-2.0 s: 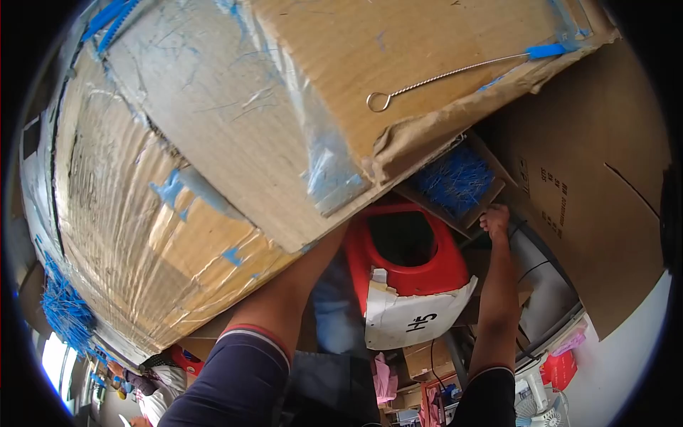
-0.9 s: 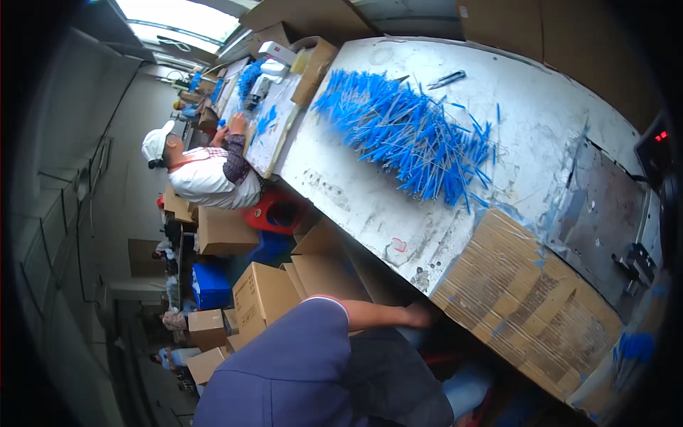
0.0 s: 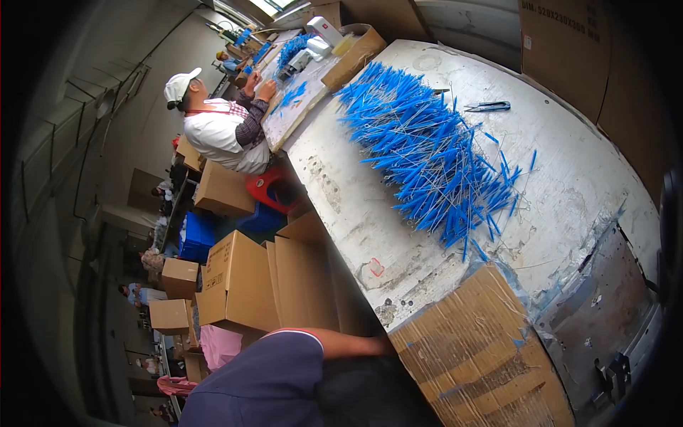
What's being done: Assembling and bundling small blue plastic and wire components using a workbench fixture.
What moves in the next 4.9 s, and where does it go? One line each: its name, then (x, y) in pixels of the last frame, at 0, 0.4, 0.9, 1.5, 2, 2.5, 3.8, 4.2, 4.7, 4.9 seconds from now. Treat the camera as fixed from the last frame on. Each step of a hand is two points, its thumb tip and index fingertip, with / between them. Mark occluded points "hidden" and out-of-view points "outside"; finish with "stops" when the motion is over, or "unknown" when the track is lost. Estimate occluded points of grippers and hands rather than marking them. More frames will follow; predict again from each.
left hand: (415, 345)/(418, 333) (431, 344)/(434, 333) (423, 339)/(423, 335) (379, 344)/(383, 343) unknown
right hand: (477, 391)/(478, 389) (478, 403)/(480, 401) outside outside outside (458, 419)/(465, 415) unknown

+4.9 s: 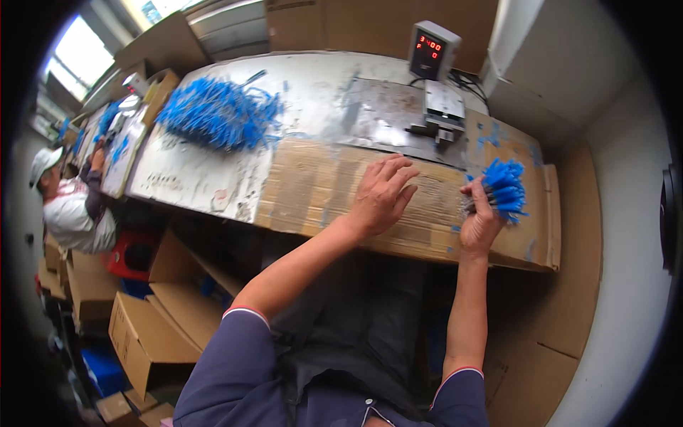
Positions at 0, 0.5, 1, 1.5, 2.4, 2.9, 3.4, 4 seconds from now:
large bundle of blue-tipped wire brushes: (498, 190) (502, 193) (482, 190) (478, 189) (479, 190) (454, 180) (451, 181) (462, 151)
small bunch of blue-tipped wire brushes: hidden hidden hidden hidden (391, 133) (397, 160) (432, 161) (443, 146)
left hand: (415, 189)/(418, 174) (319, 205)/(319, 204) (273, 172)/(274, 170) (268, 176)/(270, 176) (397, 147)/(399, 149) (399, 168)/(399, 168) (431, 167)/(430, 171) (394, 124)/(394, 120)
right hand: (478, 183)/(486, 181) (478, 177)/(480, 177) (473, 181)/(480, 183) (458, 184)/(465, 184) (451, 178)/(456, 178) (427, 179)/(433, 179) (427, 180)/(437, 174) (441, 161)/(449, 162)

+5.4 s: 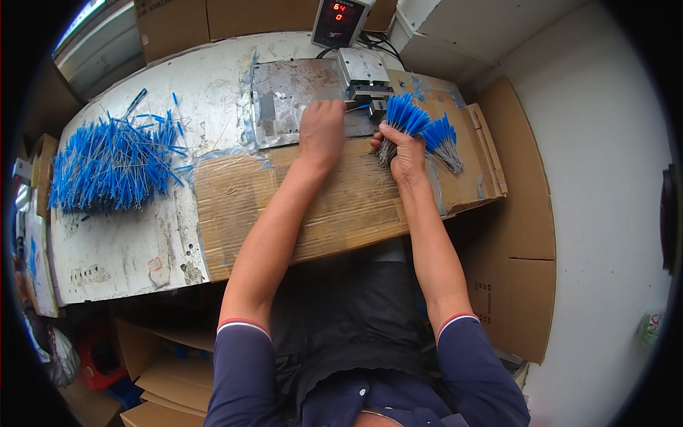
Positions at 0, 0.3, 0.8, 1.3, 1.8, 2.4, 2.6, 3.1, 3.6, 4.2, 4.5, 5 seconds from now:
large bundle of blue-tipped wire brushes: (401, 121) (404, 125) (394, 124) (383, 124) (378, 125) (402, 129) (391, 128) (398, 123) (396, 112) (403, 120) stops
small bunch of blue-tipped wire brushes: (357, 108) (361, 106) (361, 95) (369, 108) (365, 109) (365, 93) (372, 97) (344, 89) (317, 78) (358, 104) (361, 105) (352, 86)
left hand: (343, 114)/(342, 111) (341, 117)/(342, 112) (342, 111)/(339, 108) (362, 122)/(359, 118) (360, 123)/(357, 120) (352, 113)/(348, 112) (361, 121)/(358, 118) (341, 108)/(340, 103) (319, 99)/(320, 95) (340, 116)/(346, 107) (339, 121)/(345, 111) (337, 109)/(337, 105)
right hand: (384, 123)/(387, 123) (387, 130)/(390, 129) (374, 133)/(379, 130) (362, 136)/(368, 125) (360, 136)/(365, 124) (379, 135)/(387, 129) (368, 141)/(375, 127) (374, 134)/(380, 128) (373, 124)/(380, 122) (386, 122)/(389, 120) (383, 129)/(387, 127) (380, 127)/(385, 126)

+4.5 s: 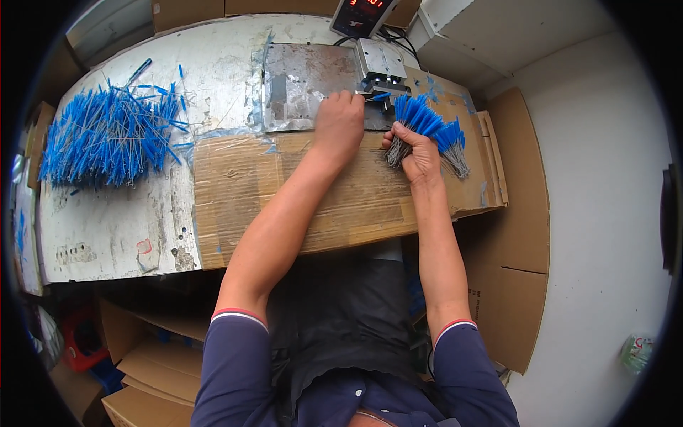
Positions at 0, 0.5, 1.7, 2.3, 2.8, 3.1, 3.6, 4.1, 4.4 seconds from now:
large bundle of blue-tipped wire brushes: (413, 123) (414, 121) (412, 120) (404, 123) (399, 126) (395, 128) (409, 117) (408, 116) (413, 119)
small bunch of blue-tipped wire brushes: (376, 98) (369, 77) (374, 93) (375, 87) (373, 68) (377, 74) (356, 63) (353, 64) (371, 78)
left hand: (352, 112)/(359, 103) (351, 99)/(351, 95) (349, 107)/(356, 100) (350, 105)/(355, 99) (361, 94)/(365, 92) (360, 95)/(362, 91) (345, 87)/(346, 83) (343, 86)/(342, 84) (353, 91)/(351, 89)
right hand: (395, 126)/(399, 124) (392, 123)/(398, 122) (393, 121)/(397, 120) (389, 129)/(386, 128) (378, 131)/(379, 128) (375, 137)/(379, 126) (388, 121)/(392, 122) (387, 121)/(390, 122) (392, 116)/(394, 118)

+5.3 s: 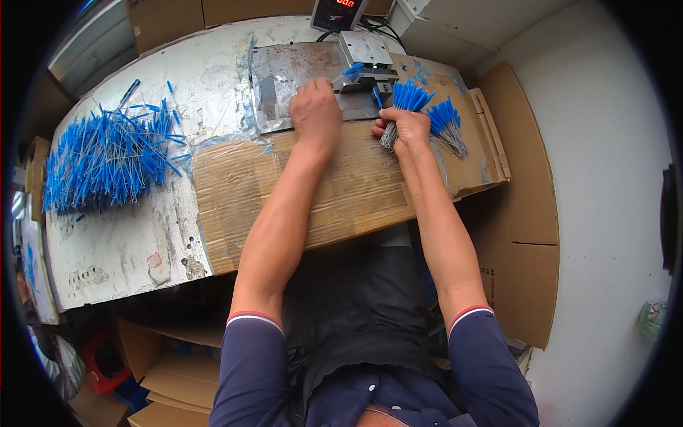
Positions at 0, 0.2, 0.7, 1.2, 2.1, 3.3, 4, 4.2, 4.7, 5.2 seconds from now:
small bunch of blue-tipped wire brushes: (349, 73) (346, 65) (357, 70) (366, 84) (350, 64) (349, 66) (359, 70) (364, 75) (365, 81) (347, 62)
left hand: (326, 93)/(328, 87) (324, 84)/(324, 83) (333, 81)/(331, 78) (345, 93)/(345, 92) (335, 80)/(331, 80) (328, 88)/(328, 86) (339, 85)/(337, 85) (344, 88)/(341, 88) (346, 91)/(343, 92) (332, 84)/(328, 85)

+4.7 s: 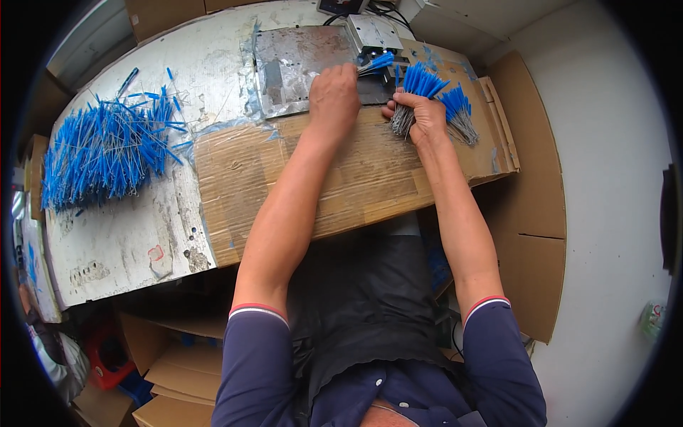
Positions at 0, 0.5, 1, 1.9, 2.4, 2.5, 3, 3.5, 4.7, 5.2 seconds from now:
small bunch of blue-tipped wire brushes: (375, 65) (356, 46) (367, 53) (371, 61) (369, 52) (374, 57) (376, 64) (366, 56) (378, 60) (379, 64)
left hand: (355, 76)/(352, 76) (340, 68)/(336, 69) (348, 68)/(344, 68) (342, 80)/(344, 77) (347, 67)/(343, 67) (352, 69)/(348, 69) (353, 77)/(351, 77) (345, 78)/(344, 76) (356, 74)/(351, 73) (356, 77)/(354, 77)

